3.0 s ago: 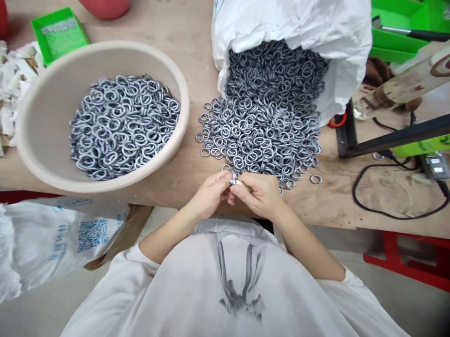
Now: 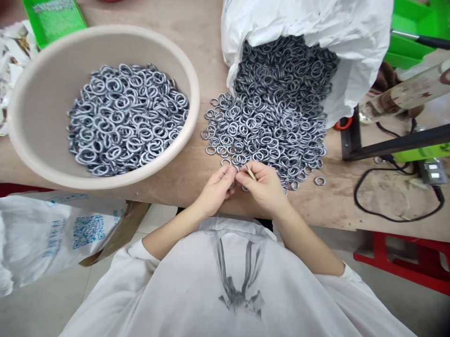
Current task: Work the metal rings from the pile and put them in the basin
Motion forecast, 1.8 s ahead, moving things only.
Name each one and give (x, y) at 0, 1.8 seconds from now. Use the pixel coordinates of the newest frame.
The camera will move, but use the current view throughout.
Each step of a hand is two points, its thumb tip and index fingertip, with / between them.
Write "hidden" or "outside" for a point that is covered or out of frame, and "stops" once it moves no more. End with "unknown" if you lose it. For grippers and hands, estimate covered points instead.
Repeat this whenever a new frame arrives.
small flat cream-colored tool: (250, 172) (239, 159)
left hand: (236, 166)/(235, 176) (139, 135)/(145, 107)
right hand: (236, 171)/(242, 178) (239, 162)/(241, 161)

